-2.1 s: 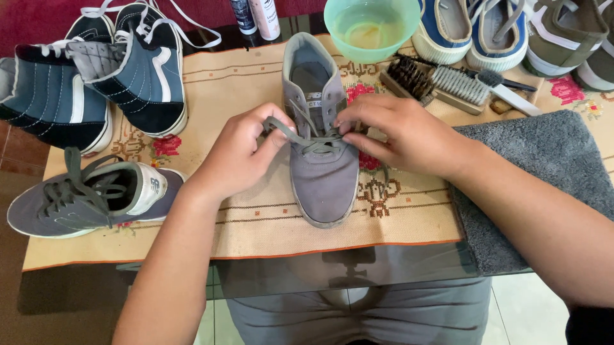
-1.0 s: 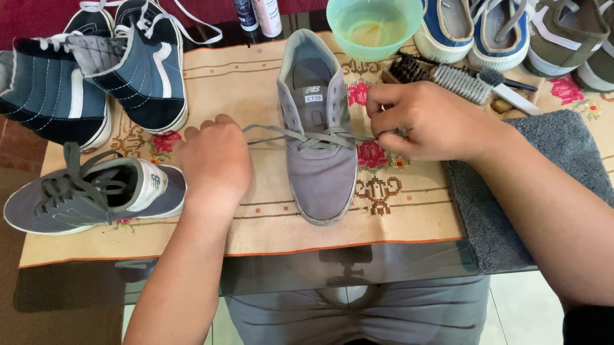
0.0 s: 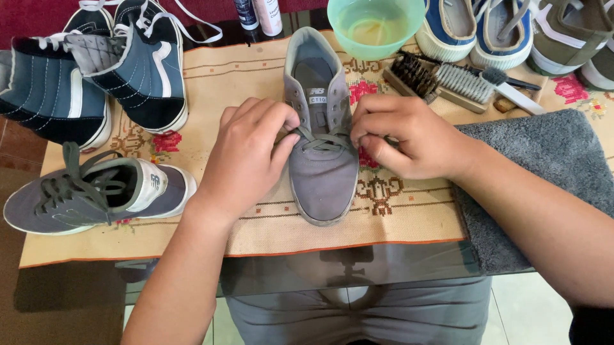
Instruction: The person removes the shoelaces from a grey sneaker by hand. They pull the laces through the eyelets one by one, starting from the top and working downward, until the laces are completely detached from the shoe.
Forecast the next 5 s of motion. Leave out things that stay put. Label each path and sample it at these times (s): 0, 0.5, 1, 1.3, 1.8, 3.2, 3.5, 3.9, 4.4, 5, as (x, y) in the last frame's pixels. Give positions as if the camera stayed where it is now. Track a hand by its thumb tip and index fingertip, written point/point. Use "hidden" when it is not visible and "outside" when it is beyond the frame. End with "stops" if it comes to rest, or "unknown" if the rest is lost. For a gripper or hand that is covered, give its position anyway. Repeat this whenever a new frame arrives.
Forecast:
grey shoelace: (320, 141) (317, 139) (310, 138) (252, 123) (305, 132) (301, 147) (329, 155) (315, 149) (307, 143) (314, 146)
left hand: (292, 140)/(294, 128) (245, 130)/(256, 126) (233, 116)/(228, 99) (322, 146)/(305, 147) (279, 134)/(291, 122) (64, 98)/(37, 68) (303, 149)/(305, 140) (310, 147)/(291, 154) (292, 137)/(299, 138) (336, 167)/(306, 81)
right hand: (361, 139)/(352, 146) (337, 174)/(324, 124) (340, 164)/(331, 130) (335, 158)/(326, 141) (330, 152)/(316, 134) (476, 115)/(505, 115) (376, 139)/(365, 107) (343, 149)/(325, 140) (323, 161)/(312, 144) (328, 141)/(314, 136)

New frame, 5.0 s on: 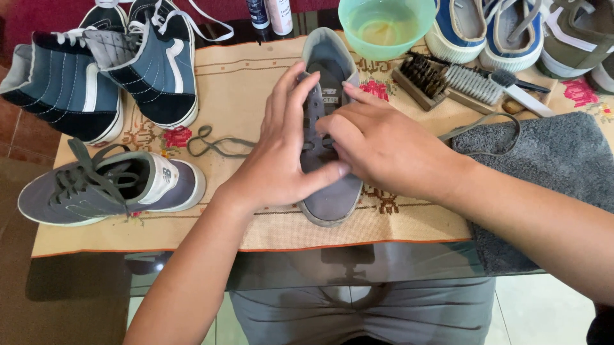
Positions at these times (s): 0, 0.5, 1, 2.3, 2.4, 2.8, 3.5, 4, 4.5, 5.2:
grey sneaker: (326, 128) (331, 123) (336, 121) stops
grey shoelace: (324, 143) (327, 135) (351, 99) (356, 73) (365, 66) (342, 124) (337, 104) (348, 97) (360, 101) (339, 104)
left hand: (346, 164)/(318, 78) (343, 192)/(305, 90) (343, 191)/(308, 97) (344, 192)/(309, 104) (345, 193)/(309, 104) (344, 193)/(308, 105) (344, 191)/(308, 108) (347, 190)/(309, 108) (348, 191)/(310, 107) (347, 192)/(314, 107)
right hand: (339, 138)/(325, 132) (329, 109)/(334, 109) outside/(399, 16) (362, 3)/(350, 52) outside (334, 121)/(345, 89) (341, 81)/(357, 76) (350, 31)/(352, 57) (355, 21)/(357, 53) (348, 95)/(326, 73)

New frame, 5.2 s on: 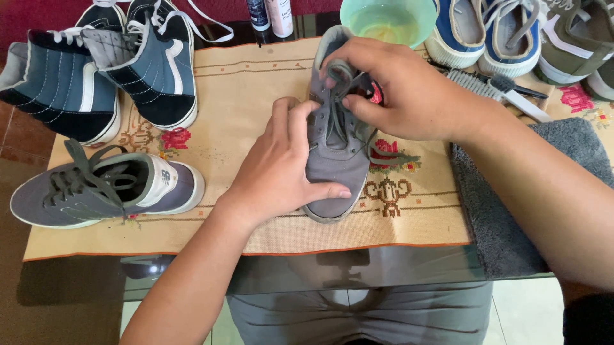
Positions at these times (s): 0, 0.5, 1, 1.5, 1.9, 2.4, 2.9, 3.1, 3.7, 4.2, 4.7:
grey sneaker: (341, 127) (337, 129) (337, 129) (337, 129) (338, 129) (343, 128) (342, 127) (349, 126) (355, 128) stops
grey shoelace: (341, 107) (345, 117) (354, 91) (354, 100) (371, 118) (382, 117) (378, 111) (389, 101) (354, 113) (354, 109) (405, 58)
left hand: (347, 196)/(315, 110) (336, 153)/(314, 118) (324, 128)/(306, 129) (315, 129)/(304, 130) (314, 128)/(302, 129) (327, 133)/(335, 111) (327, 134)/(324, 105) (351, 139)/(345, 107) (346, 136)/(344, 130) (324, 127)/(321, 107) (334, 119)/(336, 119)
right hand: (350, 98)/(328, 76) (337, 141)/(341, 124) (339, 139)/(331, 127) (343, 132)/(349, 130) (368, 95)/(375, 95) (384, 72)/(372, 73) (363, 66)/(354, 65) (393, 27)/(386, 28) (347, 91)/(334, 97) (359, 71)/(345, 90) outside/(495, 32)

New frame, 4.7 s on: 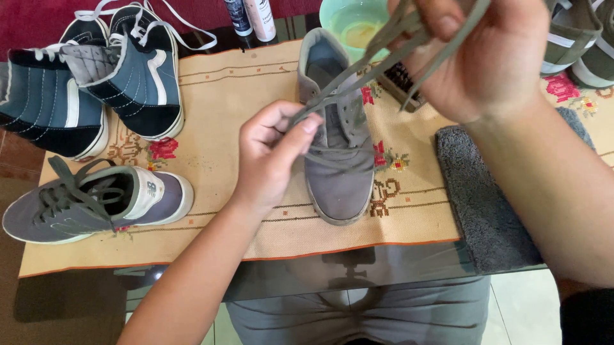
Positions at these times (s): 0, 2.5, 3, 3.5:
grey shoelace: (379, 58) hidden (339, 12) (371, 25)
left hand: (313, 122)/(317, 121) (354, 161)/(360, 159) stops

